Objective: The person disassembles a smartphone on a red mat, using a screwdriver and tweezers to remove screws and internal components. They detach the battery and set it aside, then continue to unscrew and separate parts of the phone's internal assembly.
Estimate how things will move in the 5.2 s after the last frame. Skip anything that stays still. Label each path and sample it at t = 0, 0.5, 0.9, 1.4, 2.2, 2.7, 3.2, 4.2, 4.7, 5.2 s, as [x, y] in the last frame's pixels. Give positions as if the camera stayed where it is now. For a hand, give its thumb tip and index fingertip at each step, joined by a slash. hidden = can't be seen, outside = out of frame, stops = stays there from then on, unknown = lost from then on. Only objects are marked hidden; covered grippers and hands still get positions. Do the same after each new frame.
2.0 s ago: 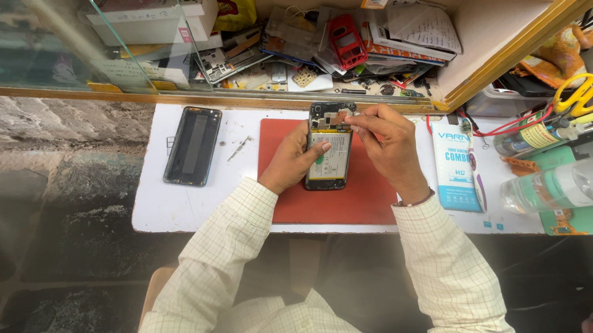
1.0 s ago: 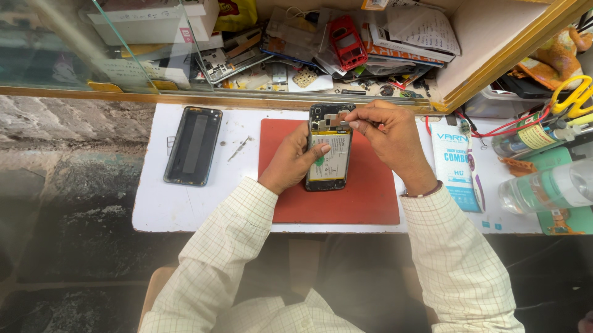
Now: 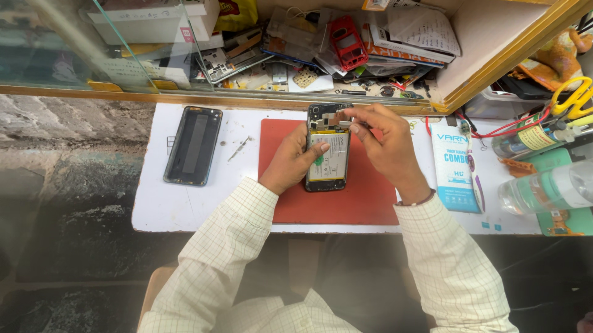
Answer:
long metal tweezers: hidden hidden hidden hidden hidden hidden outside [425, 152] [394, 158] [402, 143]
small silver metal pry tool: [347, 124] [344, 127] [343, 128] [342, 130] [380, 129] [456, 170] [450, 172] stops
right hand: [353, 128]/[346, 115] [350, 126]/[347, 119] [349, 125]/[346, 119] [348, 128]/[343, 123] [378, 131]/[380, 122] [451, 169]/[461, 165] outside [435, 145]/[444, 148] [381, 166]/[379, 159] [391, 148]/[398, 137]

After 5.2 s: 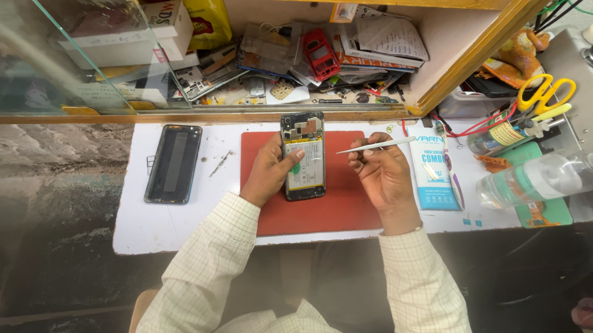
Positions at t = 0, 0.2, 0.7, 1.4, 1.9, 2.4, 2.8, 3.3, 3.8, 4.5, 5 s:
long metal tweezers: [377, 145] [369, 141] [363, 132] [363, 134] [363, 135] [362, 134] [361, 134] [362, 135] [363, 129] [377, 131] [349, 150]
right hand: [368, 151]/[373, 140] [359, 147]/[366, 136] [351, 137]/[357, 127] [353, 130]/[353, 127] [343, 141]/[353, 132] [343, 141]/[355, 131] [338, 137]/[349, 129] [339, 138]/[350, 133] [339, 136]/[349, 127] [354, 137]/[369, 128] [324, 149]/[336, 144]

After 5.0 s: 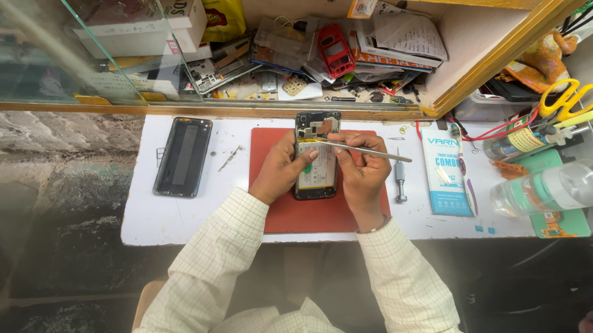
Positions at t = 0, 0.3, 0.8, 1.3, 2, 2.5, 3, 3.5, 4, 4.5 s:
opened smartphone body: [317, 155] [318, 155] [316, 155] [316, 155] [313, 154] [313, 155] [306, 145] [318, 148] [324, 142] [326, 156]
phone battery with green pull tab: [316, 165] [317, 164] [315, 165] [316, 165] [315, 163] [315, 165] [315, 153] [325, 153] [319, 149] [320, 158]
long metal tweezers: [364, 151] [360, 150] [361, 146] [359, 141] [419, 152] [416, 165] [422, 175] stops
left hand: [316, 152]/[317, 137] [317, 153]/[318, 137] [315, 153]/[317, 135] [315, 153]/[317, 134] [313, 153]/[314, 140] [314, 153]/[313, 140] [304, 147]/[291, 122] [296, 138]/[288, 124] [312, 153]/[318, 122] [317, 149]/[327, 137]
right hand: [338, 148]/[350, 144] [333, 146]/[346, 141] [333, 145]/[346, 140] [336, 142]/[349, 135] [419, 180]/[420, 163] [418, 187]/[424, 177] [342, 187]/[358, 160] [351, 169]/[359, 147] [328, 188]/[326, 174] [350, 187]/[345, 182]

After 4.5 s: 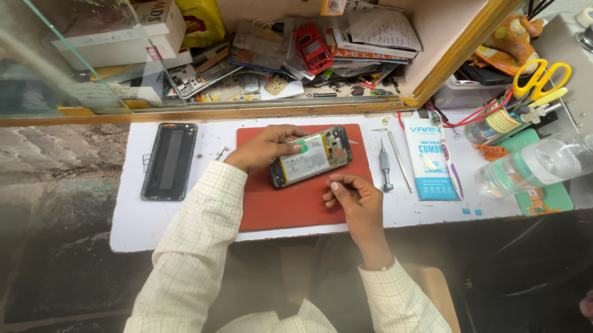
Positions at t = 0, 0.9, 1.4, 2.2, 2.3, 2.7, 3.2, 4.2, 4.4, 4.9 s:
opened smartphone body: [310, 156] [315, 144] [313, 148] [311, 149] [308, 146] [305, 136] [299, 143] [307, 149] [305, 155] [306, 171]
phone battery with green pull tab: [305, 158] [321, 145] [321, 148] [318, 150] [316, 150] [309, 143] [296, 153] [305, 156] [300, 163] [300, 174]
left hand: [301, 149]/[310, 137] [282, 130]/[287, 123] [281, 136]/[283, 128] [278, 127]/[278, 117] [273, 118]/[281, 110] [284, 120]/[317, 128] [285, 117]/[317, 137] [299, 138]/[308, 169] [303, 145]/[312, 169] [302, 163]/[312, 172]
right hand: [335, 183]/[330, 179] [348, 149]/[358, 131] [342, 154]/[353, 129] [339, 159]/[355, 132] [335, 164]/[350, 136] [319, 170]/[317, 156] [301, 177]/[304, 159] [293, 167]/[296, 168] [291, 170]/[291, 177] [306, 172]/[298, 177]

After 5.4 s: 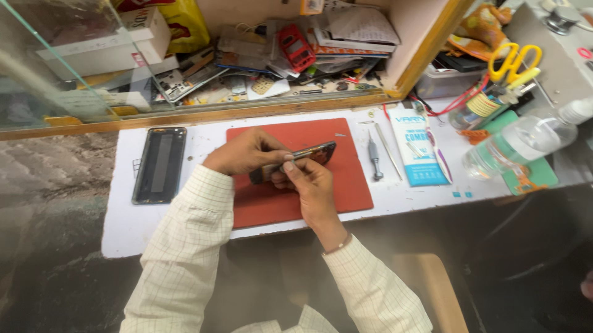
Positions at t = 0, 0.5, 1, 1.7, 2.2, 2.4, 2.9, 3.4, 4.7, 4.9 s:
opened smartphone body: [294, 161] [235, 175] [199, 199] [294, 165] [296, 164] [297, 163] [297, 159] [288, 150] [293, 172] [293, 172]
phone battery with green pull tab: [288, 166] hidden hidden [301, 173] [303, 172] [304, 171] [300, 182] [296, 184] [308, 187] [305, 188]
left hand: [288, 156]/[292, 158] [224, 187]/[228, 181] [189, 211]/[193, 208] [291, 167]/[286, 169] [293, 164]/[288, 169] [293, 164]/[289, 164] [293, 151]/[287, 157] [283, 152]/[279, 150] [303, 191]/[296, 184] [298, 195]/[293, 188]
right hand: [289, 164]/[283, 167] [225, 189]/[218, 190] [191, 211]/[184, 219] [294, 175]/[284, 185] [295, 175]/[285, 186] [297, 176]/[287, 184] [299, 183]/[289, 192] [308, 188]/[304, 191] [317, 185]/[317, 162] [310, 191]/[315, 172]

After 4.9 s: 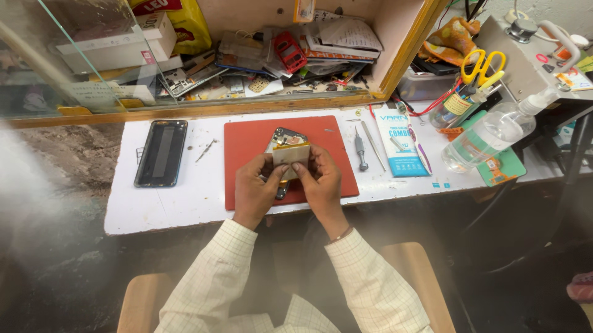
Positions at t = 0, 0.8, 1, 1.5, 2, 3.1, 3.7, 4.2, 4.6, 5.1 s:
opened smartphone body: [284, 157] [284, 157] [284, 157] [284, 157] [284, 157] [284, 157] [286, 162] [292, 162] [298, 154] [291, 147]
phone battery with green pull tab: [291, 161] [290, 166] [287, 163] [312, 164] [200, 180] [195, 181] stops
left hand: [285, 167]/[281, 161] [279, 170]/[279, 165] [278, 164]/[277, 158] [262, 173]/[261, 163] [167, 193]/[157, 183] [166, 193]/[157, 181] [272, 173]/[265, 164] [270, 172]/[265, 157] [264, 142]/[256, 129] [255, 138]/[255, 127]
right hand: [295, 164]/[300, 147] [300, 166]/[298, 158] [296, 168]/[297, 161] [322, 164]/[301, 144] [190, 193]/[216, 173] [213, 205]/[215, 190] [287, 195]/[296, 174] [290, 195]/[315, 140] [300, 180]/[323, 127] [296, 176]/[316, 121]

